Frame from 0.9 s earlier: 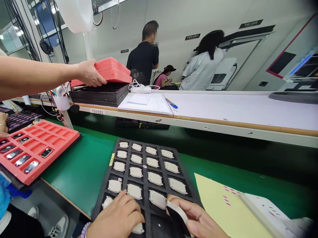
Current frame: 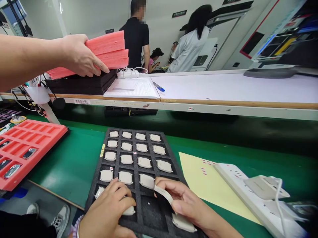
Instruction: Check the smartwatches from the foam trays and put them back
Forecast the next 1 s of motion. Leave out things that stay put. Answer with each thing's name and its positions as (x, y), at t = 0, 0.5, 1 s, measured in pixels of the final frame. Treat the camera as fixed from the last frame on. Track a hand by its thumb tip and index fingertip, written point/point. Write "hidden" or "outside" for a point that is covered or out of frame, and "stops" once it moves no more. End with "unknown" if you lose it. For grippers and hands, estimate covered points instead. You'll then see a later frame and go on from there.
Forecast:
white smartwatch body: (164, 197) (156, 214) hidden
right hand: (172, 205)/(161, 202) (157, 218)/(154, 210) unknown

